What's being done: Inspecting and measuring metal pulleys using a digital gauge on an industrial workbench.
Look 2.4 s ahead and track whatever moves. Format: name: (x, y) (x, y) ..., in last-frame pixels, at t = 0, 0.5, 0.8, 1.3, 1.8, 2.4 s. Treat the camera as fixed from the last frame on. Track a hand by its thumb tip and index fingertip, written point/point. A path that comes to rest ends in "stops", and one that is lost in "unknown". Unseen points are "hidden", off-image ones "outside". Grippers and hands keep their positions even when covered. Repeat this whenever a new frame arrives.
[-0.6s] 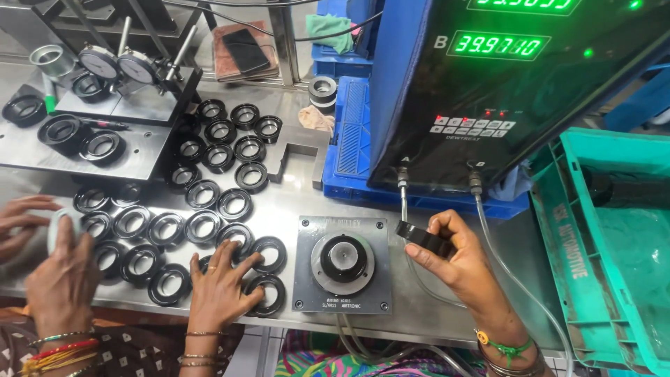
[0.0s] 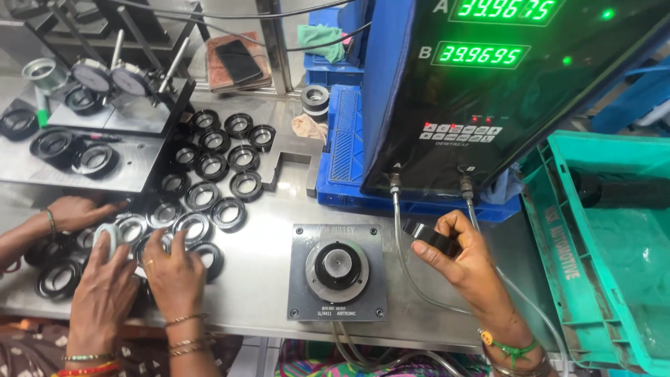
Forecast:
black metal pulley: (337, 264) (337, 269) (312, 238) (291, 215) (292, 181) (225, 254)
black metal pulley: (432, 238) (439, 224) (364, 252) (340, 268) stops
black metal pulley: (205, 261) (216, 249) stops
left hand: (205, 253)/(191, 231) (179, 272)/(204, 250) (283, 248)/(267, 221) (310, 225)/(290, 213) (300, 200)/(289, 184) (284, 255)/(267, 240)
right hand: (415, 247)/(438, 239) (430, 228)/(447, 232) (355, 275)/(372, 261) (378, 276)/(380, 239) (589, 183)/(599, 162) (580, 203)/(605, 194)

